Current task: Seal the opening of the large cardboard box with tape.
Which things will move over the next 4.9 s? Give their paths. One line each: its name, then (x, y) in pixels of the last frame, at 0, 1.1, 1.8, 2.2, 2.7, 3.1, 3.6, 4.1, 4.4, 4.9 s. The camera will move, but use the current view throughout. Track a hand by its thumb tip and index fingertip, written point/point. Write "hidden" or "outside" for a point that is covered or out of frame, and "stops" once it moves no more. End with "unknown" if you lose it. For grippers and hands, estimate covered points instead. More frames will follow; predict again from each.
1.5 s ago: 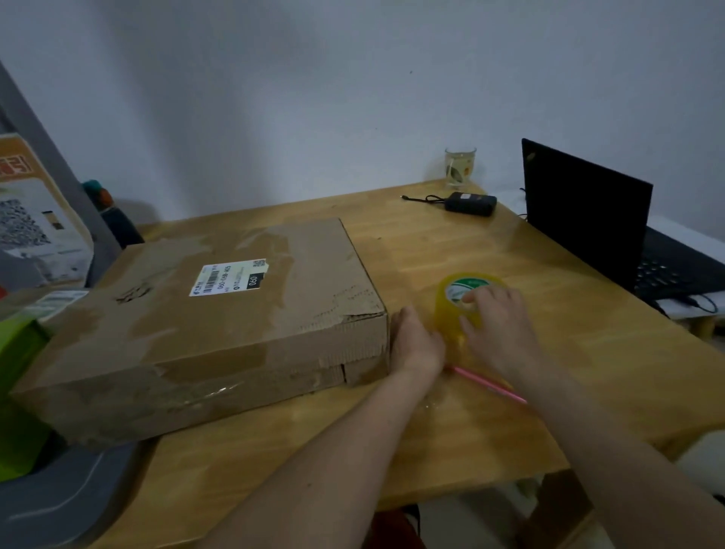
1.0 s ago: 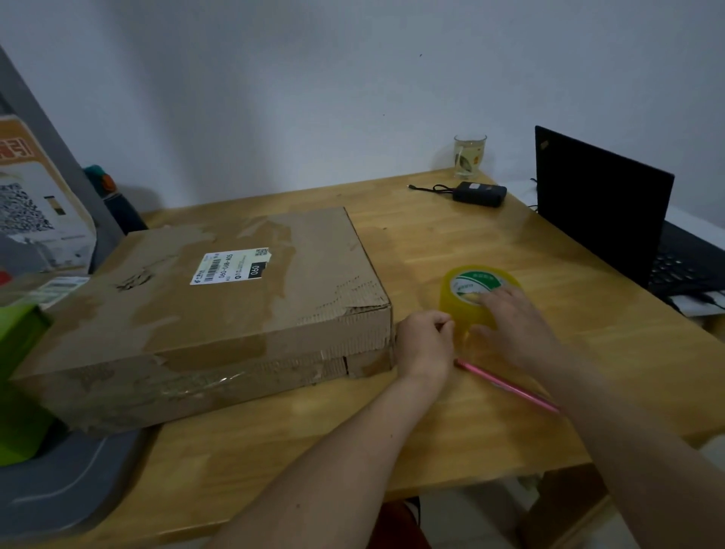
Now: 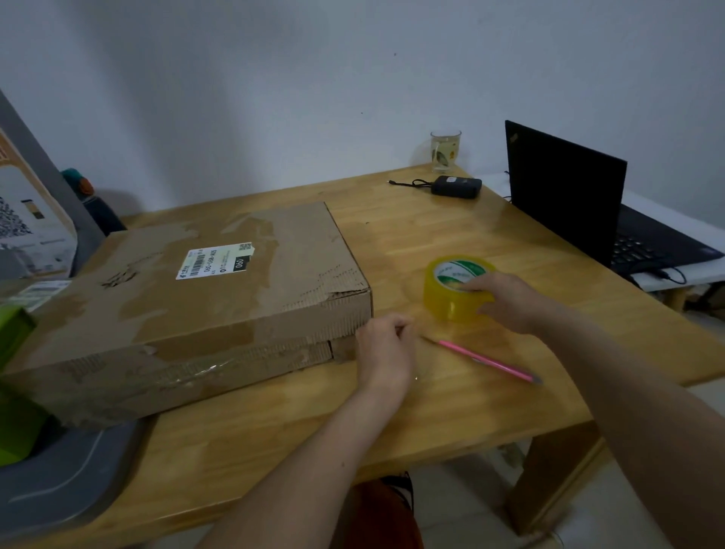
pink utility knife: (484, 360) (483, 318) (474, 317) (460, 322) (451, 307) (456, 325) (469, 334) (482, 342) (482, 342) hidden
cut strip of clear tape: hidden hidden hidden hidden hidden hidden (340, 360) (88, 299) outside (28, 220)
left hand: (408, 323)/(413, 320) (414, 332)/(404, 321) (400, 332)/(397, 323) (387, 329)/(391, 331) (384, 335)/(393, 338) (359, 343)/(373, 353) (319, 351)/(330, 373) (36, 305)/(59, 295) (3, 283)/outside (78, 278)/(29, 212)
right hand: (477, 309)/(457, 282) (473, 311)/(480, 325) (470, 316)/(475, 324) (464, 318)/(463, 314) (459, 307)/(458, 305) (462, 327)/(463, 331) (424, 330)/(436, 314) (189, 292)/(191, 266) (133, 285)/(138, 298) (152, 259)/(135, 264)

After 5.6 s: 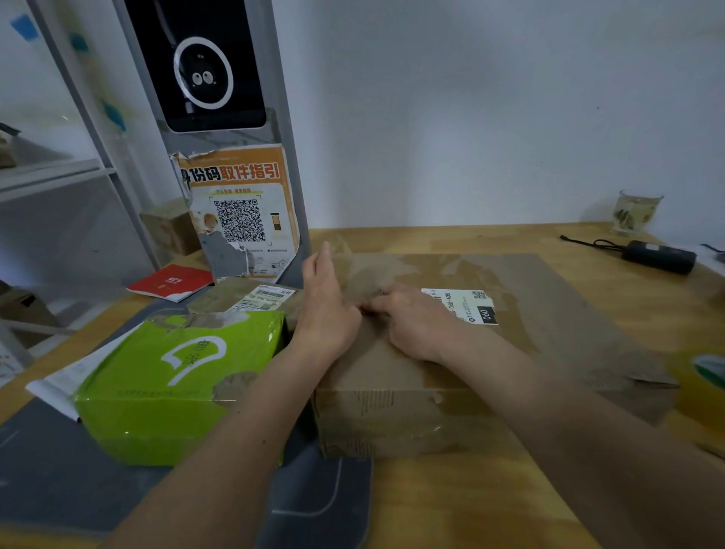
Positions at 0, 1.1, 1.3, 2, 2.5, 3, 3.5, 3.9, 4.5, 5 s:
cut strip of clear tape: (335, 249) (318, 247) (315, 247) (314, 254) (315, 259) stops
left hand: (340, 304)/(327, 247) (326, 304)/(303, 238) (330, 306)/(301, 240) (320, 309)/(297, 247) (319, 309)/(296, 250) (322, 307)/(298, 252) (321, 308)/(299, 254) (322, 305)/(301, 253) (324, 305)/(310, 253) (326, 304)/(313, 252)
right hand: (387, 313)/(349, 301) (355, 327)/(349, 296) (364, 324)/(364, 296) (383, 310)/(380, 311) (379, 306)/(377, 317) (386, 303)/(367, 311) (373, 291)/(371, 291) (366, 313)/(374, 309) (374, 305)/(383, 289) (376, 300)/(374, 286)

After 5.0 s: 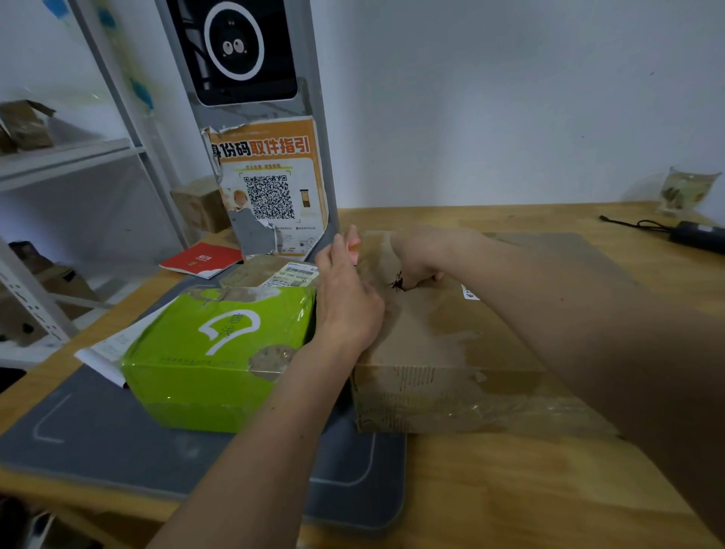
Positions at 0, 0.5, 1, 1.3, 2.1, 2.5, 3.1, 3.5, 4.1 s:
cut strip of clear tape: (350, 238) (350, 238) (352, 237) (353, 238) (353, 238) (356, 237) (363, 235) (417, 236) (436, 275)
left hand: (360, 281)/(346, 228) (361, 280)/(350, 229) (364, 281)/(338, 234) (363, 283)/(339, 235) (364, 287)/(344, 239) (364, 279)/(357, 230) (365, 264)/(358, 235) (408, 227)/(405, 227) (396, 285)/(406, 297)
right hand: (410, 278)/(409, 263) (403, 288)/(411, 279) (415, 279)/(415, 290) (420, 285)/(408, 289) (414, 271)/(409, 275) (428, 285)/(423, 291) (439, 285)/(404, 287) (427, 296)/(434, 207) (467, 233)/(476, 263)

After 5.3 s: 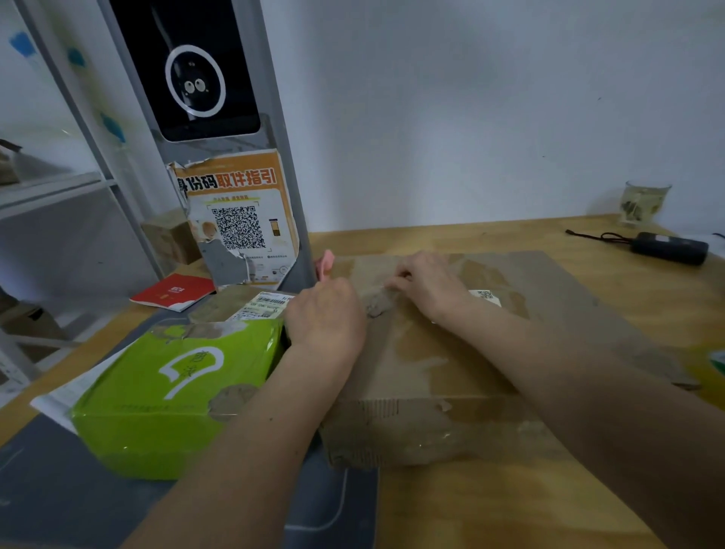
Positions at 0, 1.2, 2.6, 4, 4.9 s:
yellowish roll of packing tape: (713, 371) (713, 371) (713, 371) (695, 371) (658, 307)
cut strip of clear tape: (378, 297) (381, 314) (369, 320) hidden hidden
left hand: (340, 293)/(333, 293) (419, 332)/(367, 290) (375, 336)/(349, 301) (714, 506)/(708, 436) (721, 450)/(702, 318)
right hand: (384, 278)/(396, 286) (391, 279)/(383, 278) (373, 322)/(378, 297) outside outside

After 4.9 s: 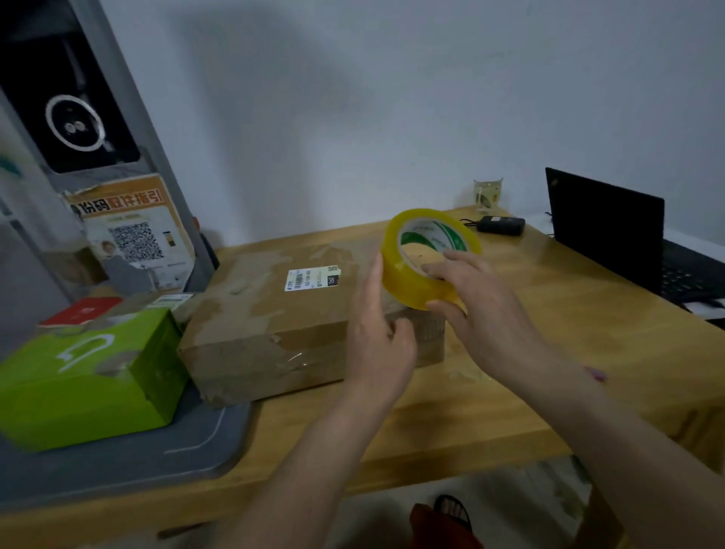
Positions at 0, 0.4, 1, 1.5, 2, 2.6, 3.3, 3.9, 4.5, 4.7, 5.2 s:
yellowish roll of packing tape: (431, 258) (339, 297) (306, 369) (318, 406) (320, 412) (302, 427) (262, 384) (323, 402) (349, 402) (367, 404) (378, 290)
left hand: (400, 320)/(383, 248) (324, 331)/(313, 290) (269, 349)/(272, 356) (290, 389)/(288, 386) (280, 391)/(281, 393) (269, 380)/(258, 380) (226, 343)/(210, 341) (294, 333)/(286, 335) (278, 308)/(274, 308) (265, 290)/(262, 292) (273, 224)/(267, 226)
right hand: (430, 302)/(424, 272) (334, 322)/(336, 305) (278, 373)/(296, 356) (291, 396)/(306, 392) (303, 459)/(312, 446) (282, 442)/(296, 436) (237, 432)/(257, 399) (297, 452)/(309, 407) (323, 407)/(336, 416) (353, 435)/(356, 412) (361, 289)/(362, 234)

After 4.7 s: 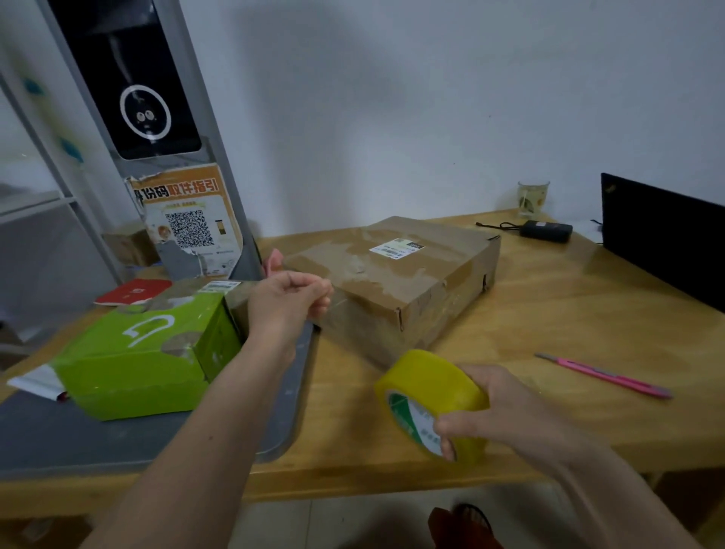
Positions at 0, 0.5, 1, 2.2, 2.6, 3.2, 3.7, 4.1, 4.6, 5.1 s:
large brown cardboard box: (391, 280) (391, 280) (391, 280) (391, 280) (391, 280) (386, 262) (411, 274) stops
yellowish roll of packing tape: (433, 405) (446, 288) (456, 259) (431, 276) (383, 293) (391, 307) (489, 301) (473, 322) (450, 289) (446, 282)
left hand: (324, 284)/(321, 285) (331, 219)/(326, 220) (337, 223)/(333, 222) (318, 236)/(307, 233) (312, 233)/(308, 230) (337, 252)/(334, 251) (378, 290)/(375, 286) (394, 235)/(392, 229) (410, 258)/(407, 251) (414, 260)/(393, 250)
right hand: (425, 435)/(422, 412) (430, 288)/(437, 233) (462, 273)/(471, 237) (419, 267)/(443, 257) (368, 299)/(393, 280) (385, 330)/(405, 301) (496, 305)/(488, 271) (462, 329)/(487, 322) (424, 287)/(448, 283) (431, 267)/(439, 266)

